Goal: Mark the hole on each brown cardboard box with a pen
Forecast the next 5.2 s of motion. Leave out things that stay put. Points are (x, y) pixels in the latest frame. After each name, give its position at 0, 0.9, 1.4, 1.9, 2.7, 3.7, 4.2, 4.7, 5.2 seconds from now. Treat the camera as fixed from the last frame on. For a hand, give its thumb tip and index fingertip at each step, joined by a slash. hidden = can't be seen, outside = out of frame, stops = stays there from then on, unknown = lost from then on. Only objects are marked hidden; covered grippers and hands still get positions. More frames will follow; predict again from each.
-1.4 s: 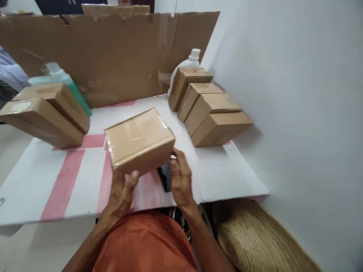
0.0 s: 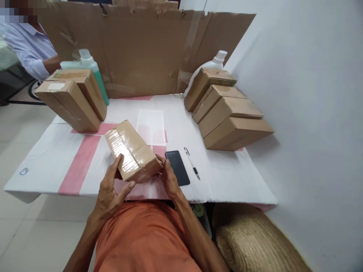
brown cardboard box with clear tape: (133, 153) (133, 156) (133, 186) (140, 199) (138, 199) stops
black smartphone: (178, 168) (178, 168) (178, 168) (178, 168) (178, 168) (178, 168) (175, 163) (175, 163) (177, 159)
left hand: (131, 178)/(119, 154) (114, 153)/(109, 148) (115, 160)/(104, 175) (142, 166)/(134, 163) (142, 165)/(129, 165) (141, 166)/(128, 168) (133, 164)/(124, 166) (132, 163)/(124, 165) (137, 163)/(128, 166)
right hand: (167, 157)/(153, 155) (154, 156)/(151, 155) (152, 175)/(147, 155) (154, 173)/(153, 159) (147, 168)/(143, 155) (171, 164)/(172, 162) (169, 179)/(170, 176) (174, 179)/(175, 179) (188, 168)/(190, 169)

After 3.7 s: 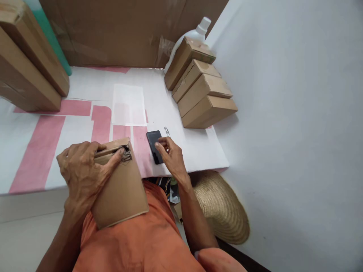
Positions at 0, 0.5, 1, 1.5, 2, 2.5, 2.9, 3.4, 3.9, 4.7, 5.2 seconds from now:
clear pen with black grip: (167, 133) (167, 133) (167, 133) (172, 137) (185, 138) (154, 155) (141, 161) (159, 160) (181, 148) (140, 147) (140, 147)
black smartphone: (155, 146) (156, 143) (157, 143) (160, 139) stops
left hand: (122, 150)/(105, 154) (111, 150)/(100, 153) (110, 148)/(100, 151) (116, 147)/(105, 151) (120, 146)/(109, 150) (112, 152)/(109, 150) (115, 151)/(110, 151) (115, 150)/(110, 149) (117, 148)/(110, 149) stops
right hand: (154, 144)/(154, 143) (151, 159)/(151, 156) (156, 159)/(156, 158) (168, 146)/(169, 148) (172, 139)/(175, 141) (145, 148)/(139, 145) (131, 154)/(129, 155) (141, 154)/(141, 158) (161, 140)/(160, 145) (149, 141)/(152, 139) (162, 139)/(165, 139)

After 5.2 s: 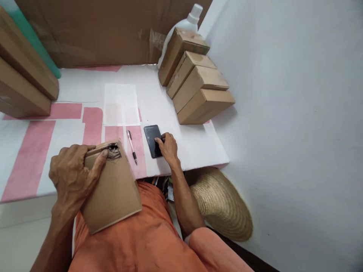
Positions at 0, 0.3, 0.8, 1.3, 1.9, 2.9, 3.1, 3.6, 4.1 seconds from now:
brown cardboard box with clear tape: (112, 187) (112, 187) (110, 189) (99, 206) (98, 208) (110, 189) stops
black smartphone: (154, 141) (154, 140) (153, 144) (95, 183) (102, 178) (157, 147) (161, 148) (164, 146) (163, 144)
left hand: (104, 150)/(96, 153) (104, 150)/(96, 152) (103, 152)/(95, 153) (98, 154)/(93, 162) (97, 154)/(92, 162) (104, 150)/(96, 151) (104, 149)/(96, 150) (107, 149)/(97, 150) (107, 149)/(97, 150)
right hand: (157, 138)/(160, 138) (148, 145)/(160, 140) (153, 143)/(153, 140) (135, 158)/(105, 177) (126, 157)/(108, 168) (168, 139)/(148, 142) (170, 140)/(153, 143) (172, 139)/(156, 142) (171, 137)/(156, 138)

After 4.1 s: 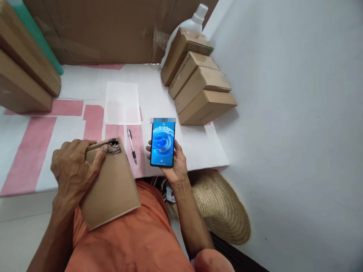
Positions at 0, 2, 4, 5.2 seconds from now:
brown cardboard box with clear tape: (111, 185) (77, 172) outside outside
brown cardboard box with white label and printed text: (206, 108) (206, 108) (211, 106) (83, 145)
left hand: (107, 147)/(97, 148) (6, 187)/(57, 165) (204, 106)/(202, 99) (69, 161)/(70, 150)
right hand: (171, 137)/(157, 138) (103, 144)/(99, 135) (239, 112)/(219, 109) (108, 136)/(108, 134)

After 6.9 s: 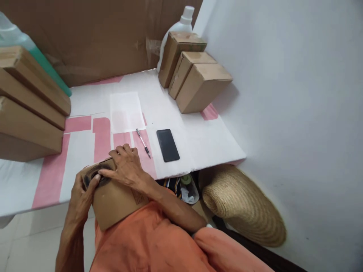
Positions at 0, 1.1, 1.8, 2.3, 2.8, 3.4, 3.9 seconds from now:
brown cardboard box with white label and printed text: (116, 193) (126, 185) (129, 186) (130, 185) (130, 185) (129, 184) (127, 185)
clear pen with black grip: hidden (165, 125) (143, 164) (136, 165) (151, 154) (176, 134) (146, 141)
left hand: (100, 172)/(93, 166) (116, 174)/(99, 157) (126, 178)/(103, 153) (125, 176)/(103, 153) (126, 177)/(103, 153) (107, 166)/(102, 155) (110, 164)/(102, 155)
right hand: (95, 170)/(107, 159) (152, 141)/(154, 143) (119, 168)/(124, 167) (115, 175)/(118, 176) (129, 157)/(133, 161) (158, 138)/(161, 146) (147, 153)/(153, 156)

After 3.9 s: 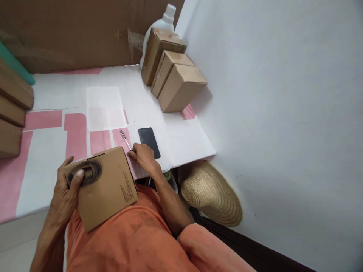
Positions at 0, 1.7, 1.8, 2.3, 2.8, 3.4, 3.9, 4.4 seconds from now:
brown cardboard box with white label and printed text: (104, 188) (121, 171) (120, 170) (123, 168) (103, 190) (109, 185) (109, 185) (55, 164)
clear pen with black grip: (126, 141) (110, 147) (110, 147) (110, 147) (110, 147) (110, 147) (110, 147) hidden
black smartphone: (149, 142) hidden (88, 190) (95, 186) (119, 166) (145, 149) (145, 149) (139, 153)
left hand: (83, 167)/(75, 157) (81, 172)/(84, 160) (81, 173)/(87, 164) (79, 171)/(84, 162) (80, 171)/(78, 159) stops

